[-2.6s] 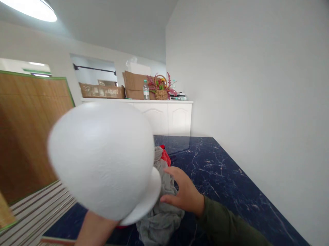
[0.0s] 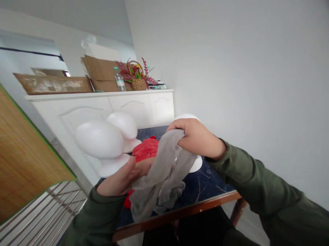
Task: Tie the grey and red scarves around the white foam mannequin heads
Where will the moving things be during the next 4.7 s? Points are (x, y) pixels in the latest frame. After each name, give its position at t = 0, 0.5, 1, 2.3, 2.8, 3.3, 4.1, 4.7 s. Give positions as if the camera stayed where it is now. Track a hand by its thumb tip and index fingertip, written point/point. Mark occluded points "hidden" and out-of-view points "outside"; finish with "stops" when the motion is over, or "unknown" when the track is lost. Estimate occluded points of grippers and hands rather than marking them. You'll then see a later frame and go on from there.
grey scarf: (162, 171) (177, 179) (205, 112) (200, 170) (188, 172) (189, 175) (191, 178) (191, 175)
left hand: (133, 153)/(159, 169) (114, 122)/(130, 125) unknown
right hand: (179, 138)/(168, 137) (204, 238)/(179, 241) (239, 110)/(237, 119) (204, 159)/(201, 165) (193, 161)/(191, 160) (191, 163)/(186, 164) (198, 171)/(201, 174) (200, 161)/(199, 155)

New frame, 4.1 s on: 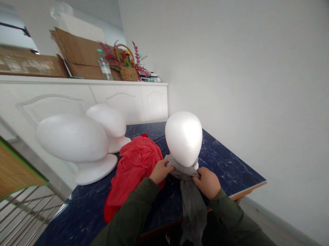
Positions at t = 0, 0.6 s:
left hand: (174, 167)/(176, 165) (167, 161)/(169, 159)
right hand: (196, 175)/(198, 178) (197, 164)/(196, 156)

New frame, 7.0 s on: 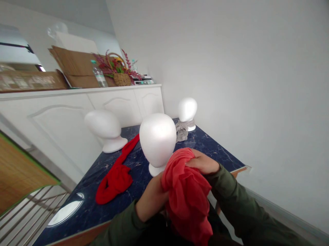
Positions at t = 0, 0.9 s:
sheer coral-red scarf: (186, 191) (147, 171)
left hand: (180, 190)/(178, 166) (108, 144)/(117, 132)
right hand: (184, 162)/(176, 160) (209, 229)/(189, 215)

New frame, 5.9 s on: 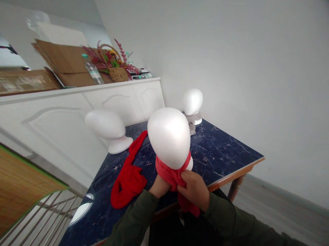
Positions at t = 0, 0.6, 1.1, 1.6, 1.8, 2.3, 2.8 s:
white foam mannequin head: (170, 140) (170, 140) (170, 140) (172, 130) (195, 109) (205, 110) (210, 109)
sheer coral-red scarf: (175, 178) (180, 176) (182, 172) (190, 160) (199, 136) (208, 129) (209, 130)
deep red scarf: (129, 181) (129, 181) (129, 181) (129, 181) (129, 181) (129, 181) (126, 168)
left hand: (173, 164)/(178, 164) (172, 179)/(177, 168) (170, 177)/(172, 171) (177, 169)/(180, 161) (187, 149)/(186, 135) (187, 163)/(191, 155) (136, 157)/(128, 155)
right hand: (182, 183)/(184, 184) (189, 169)/(190, 170) (192, 165)/(192, 165) (195, 153)/(193, 144) (205, 133)/(203, 128) (214, 125)/(212, 124) (216, 129)/(217, 128)

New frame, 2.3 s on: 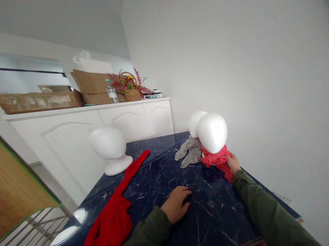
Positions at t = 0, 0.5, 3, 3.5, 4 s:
white foam mannequin head: (110, 148) (110, 148) (150, 165) (149, 169) (149, 169)
deep red scarf: (113, 215) (115, 202) hidden outside outside
left hand: (188, 205)/(194, 194) (130, 185)/(123, 181) (157, 192)/(155, 181) outside/(146, 237) outside
right hand: (224, 154)/(221, 151) (227, 159)/(228, 157) unknown

